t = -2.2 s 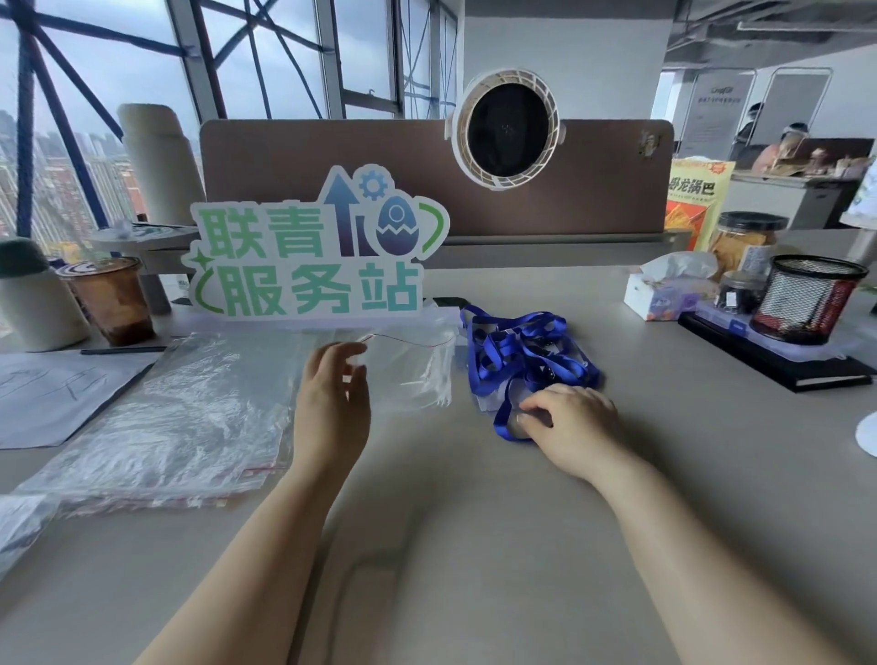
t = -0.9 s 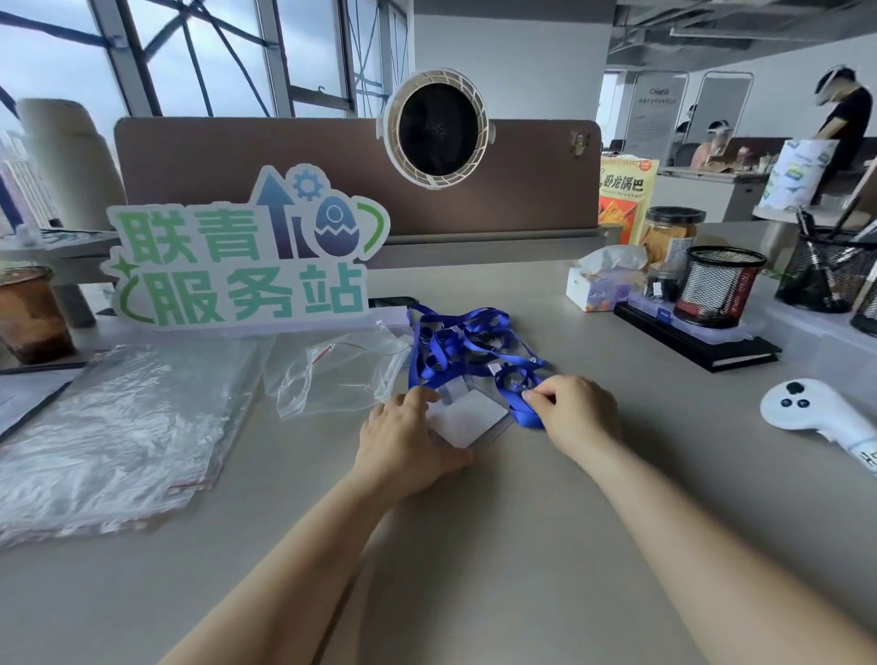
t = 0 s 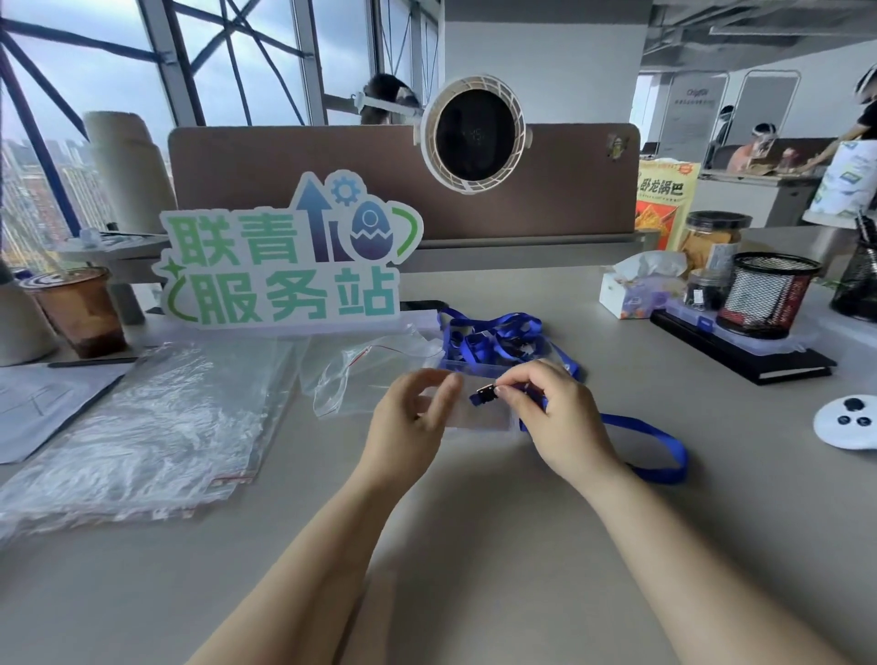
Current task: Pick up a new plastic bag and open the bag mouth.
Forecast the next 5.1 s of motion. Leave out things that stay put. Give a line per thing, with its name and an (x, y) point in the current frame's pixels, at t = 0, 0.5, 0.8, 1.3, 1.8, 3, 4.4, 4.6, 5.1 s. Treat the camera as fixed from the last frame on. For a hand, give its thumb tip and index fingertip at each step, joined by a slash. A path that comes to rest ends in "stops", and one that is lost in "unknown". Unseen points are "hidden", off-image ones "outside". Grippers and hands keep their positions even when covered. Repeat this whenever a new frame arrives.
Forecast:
blue lanyard with black clip: (617, 432) (620, 442) (617, 427) (494, 403) (486, 395) (463, 400) (482, 429) (477, 427) (473, 437)
white card in clear holder: (477, 403) (487, 422) (464, 369) (468, 407) (476, 400) (450, 384) (470, 438) stops
left hand: (460, 381)/(463, 381) (462, 404)/(453, 359) (428, 369)/(394, 352) (448, 397)/(427, 359) (448, 399)/(430, 360) (424, 380)/(400, 352) (440, 418)/(436, 378) (431, 415)/(428, 371) (447, 427)/(434, 381)
right hand: (502, 387)/(499, 385) (528, 366)/(525, 361) (499, 401)/(489, 394) (499, 393)/(502, 383) (520, 375)/(501, 364) (480, 416)/(508, 369) (498, 390)/(511, 380) (499, 386)/(497, 371) (490, 405)/(480, 398)

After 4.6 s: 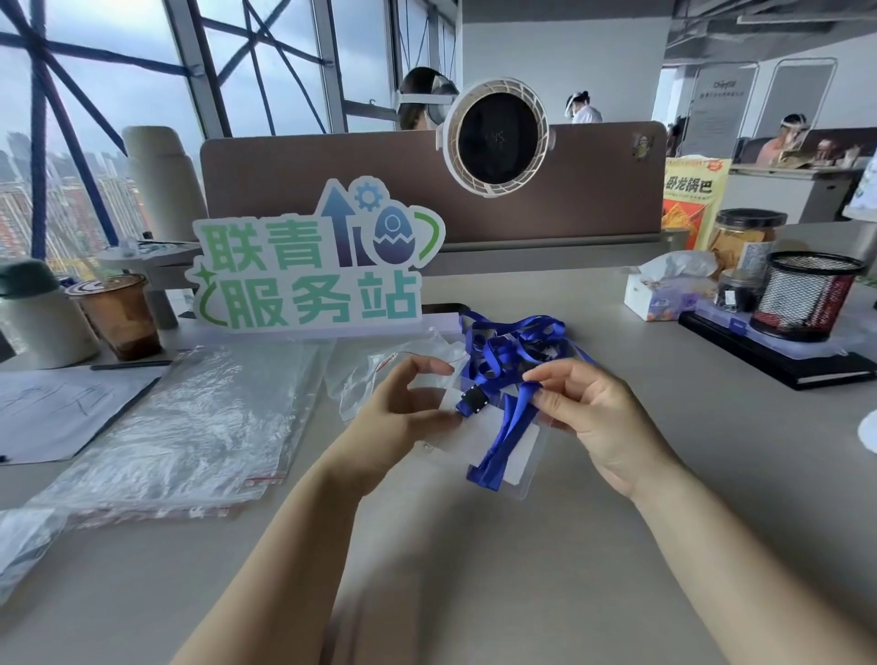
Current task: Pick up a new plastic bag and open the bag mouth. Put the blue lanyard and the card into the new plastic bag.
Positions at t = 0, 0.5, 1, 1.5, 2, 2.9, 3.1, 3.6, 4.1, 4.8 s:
clear zip plastic bag: (378, 367) (378, 367) (378, 367) (378, 367) (383, 370) (394, 377) (392, 374) (390, 322) (413, 271) (390, 228)
blue lanyard with black clip: (503, 432) (499, 442) (501, 444) (483, 439) (447, 400) (429, 393) (422, 393) (438, 358) (478, 396) (434, 334)
white card in clear holder: (491, 441) (491, 447) (500, 445) (485, 442) (450, 401) (433, 404) (424, 403) (433, 350) (457, 363) (439, 326)
left hand: (457, 420)/(454, 376) (473, 432)/(460, 385) (457, 389)/(434, 362) (366, 392)/(374, 371) (396, 408)/(423, 372) (391, 434)/(405, 409) (348, 450)/(369, 438) (308, 237)/(317, 241) (285, 127)/(300, 133) (299, 142)/(310, 142)
right hand: (526, 391)/(524, 376) (516, 410)/(507, 403) (514, 406)/(506, 412) (497, 406)/(493, 413) (473, 380)/(473, 395) (501, 402)/(477, 377) (493, 387)/(485, 384) (498, 230)/(489, 232) (522, 107)/(518, 112) (494, 147)/(494, 145)

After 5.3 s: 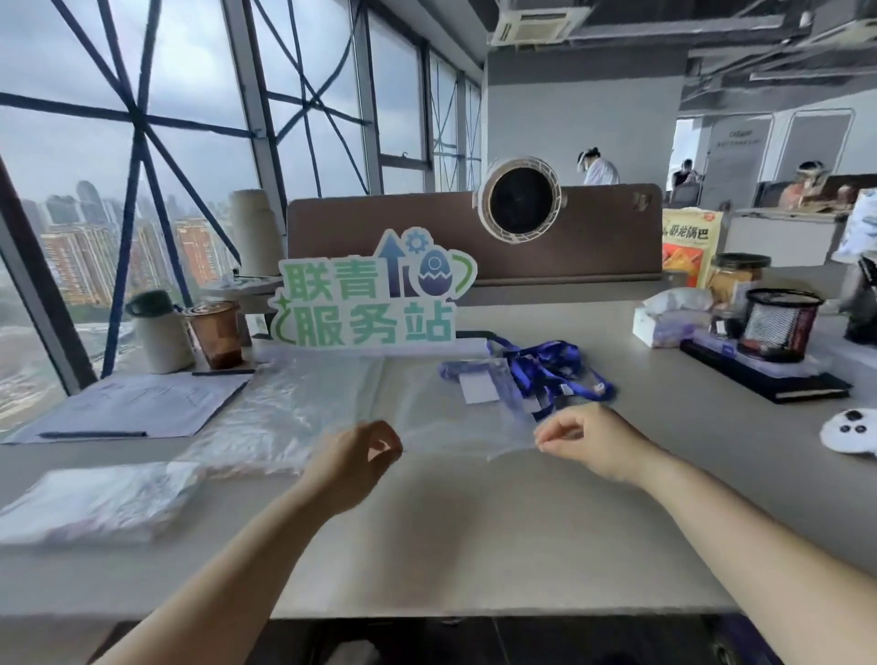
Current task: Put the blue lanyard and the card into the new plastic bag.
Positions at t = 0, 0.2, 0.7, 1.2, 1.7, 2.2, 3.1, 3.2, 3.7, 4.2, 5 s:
clear zip plastic bag: (459, 409) (465, 430) (461, 428) (469, 435) (474, 451) (469, 443) (459, 424) (463, 426) stops
left hand: (397, 451)/(403, 455) (409, 478)/(405, 477) (452, 443)/(453, 414) (457, 391)/(449, 361) (456, 393)/(449, 369) (460, 375)/(450, 348) (450, 449)/(457, 430) (459, 487)/(464, 452) (467, 517)/(476, 471) (468, 520)/(473, 472) (410, 503)/(407, 473)
right hand: (543, 452)/(538, 449) (538, 482)/(540, 485) (496, 437)/(491, 412) (472, 402)/(482, 365) (474, 388)/(473, 365) (475, 366)/(469, 345) (494, 452)/(479, 422) (485, 479)/(475, 445) (504, 499)/(468, 472) (503, 502)/(469, 473) (548, 493)/(526, 473)

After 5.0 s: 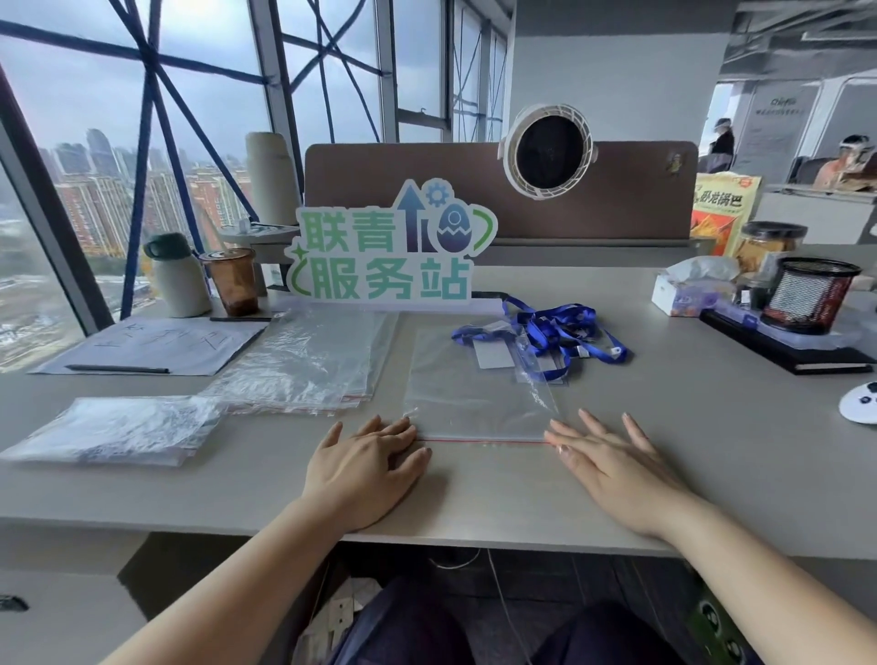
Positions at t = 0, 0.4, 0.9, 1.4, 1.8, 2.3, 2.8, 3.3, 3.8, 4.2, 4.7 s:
clear zip plastic bag: (480, 384) (476, 386) (474, 389) (483, 400) (479, 403) (476, 397) (480, 412) (452, 411) (454, 408) (294, 384) (177, 430)
blue lanyard with black clip: (482, 335) (482, 335) (482, 335) (485, 360) (487, 362) (486, 360) (472, 382) (457, 382) (457, 376) (296, 348) (185, 400)
white card in clear holder: (492, 352) (492, 352) (492, 352) (499, 378) (501, 384) (499, 382) (485, 410) (471, 405) (466, 401) (294, 378) (150, 420)
left hand: (425, 446)/(421, 419) (396, 445)/(409, 426) (429, 468)/(429, 427) (417, 405)/(417, 411) (431, 401)/(422, 387) (466, 446)/(448, 403) (412, 394)/(410, 403) (394, 402)/(368, 390) (378, 387)/(379, 372) (188, 367)/(167, 339) (55, 412)/(50, 392)
right hand: (560, 444)/(539, 425) (558, 446)/(541, 432) (554, 450)/(555, 456) (562, 385)/(565, 393) (543, 398)/(566, 392) (528, 432)/(520, 418) (543, 419)/(546, 409) (495, 388)/(510, 375) (492, 384)/(499, 368) (325, 356)/(331, 346) (186, 402)/(207, 387)

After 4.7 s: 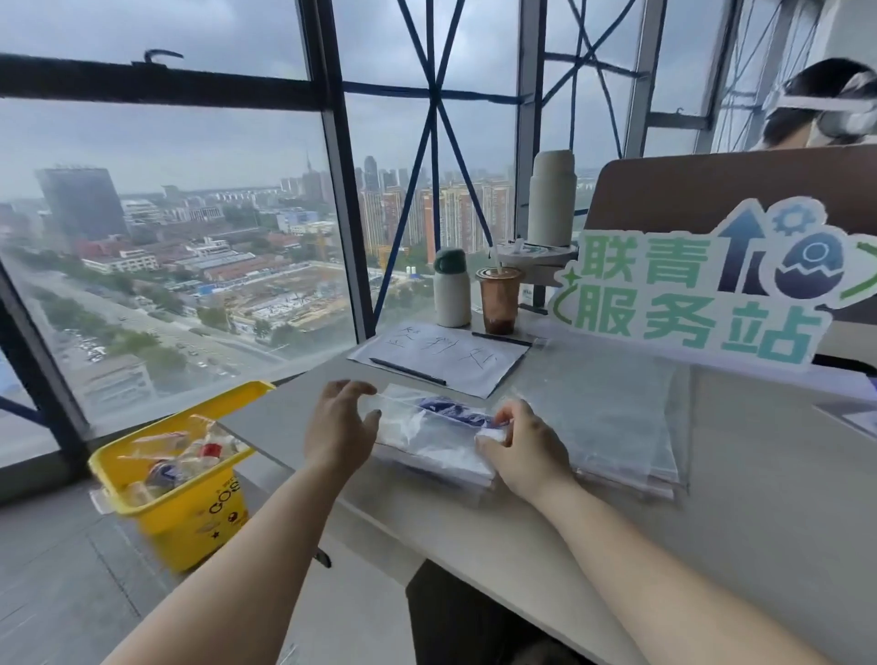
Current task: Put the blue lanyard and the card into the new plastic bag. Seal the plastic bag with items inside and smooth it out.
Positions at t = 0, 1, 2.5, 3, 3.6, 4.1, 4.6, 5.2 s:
clear zip plastic bag: (432, 432) (425, 415) stops
clear zip plastic bag: hidden (654, 419) outside outside outside outside outside outside
left hand: (377, 408)/(374, 389) (592, 456)/(587, 418) outside outside outside outside (800, 437)/(818, 444) (791, 435)/(800, 435)
right hand: (479, 431)/(496, 419) (625, 432)/(618, 434) outside outside outside outside outside outside

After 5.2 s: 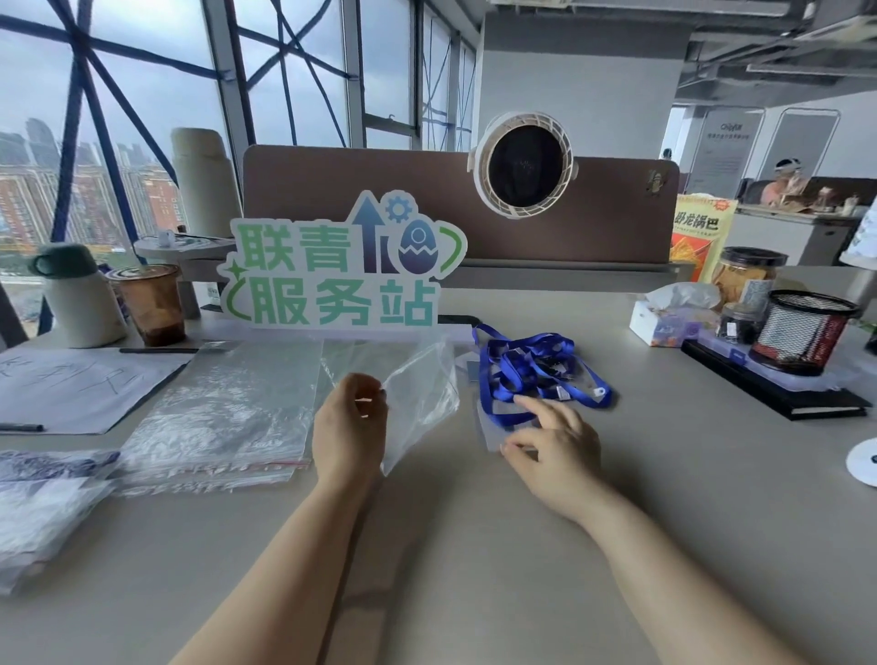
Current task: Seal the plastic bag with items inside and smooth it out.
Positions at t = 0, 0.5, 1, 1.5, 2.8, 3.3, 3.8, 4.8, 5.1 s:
clear zip plastic bag: (397, 395) (427, 385) stops
printed card in clear holder: (504, 428) (518, 446) (509, 456) (512, 456) (487, 419) (510, 416) (448, 382) (471, 273) (423, 226)
blue lanyard with white clip: (528, 384) (528, 384) (566, 384) (561, 396) (623, 423) (631, 413) (567, 412) (570, 324) (552, 305)
left hand: (376, 391)/(379, 389) (534, 474)/(533, 451) (529, 489)/(493, 438) (514, 484)/(479, 435) (466, 409)/(478, 379) (517, 408)/(511, 405) (442, 361)/(439, 369) (461, 254)/(455, 262) (416, 209)/(413, 220)
right hand: (504, 443)/(501, 451) (585, 424)/(591, 397) (569, 406)/(571, 384) (571, 413)/(573, 407) (553, 415)/(565, 416) (512, 429)/(520, 429) (536, 433)/(531, 419) (522, 402)/(512, 390) (537, 420)/(543, 395)

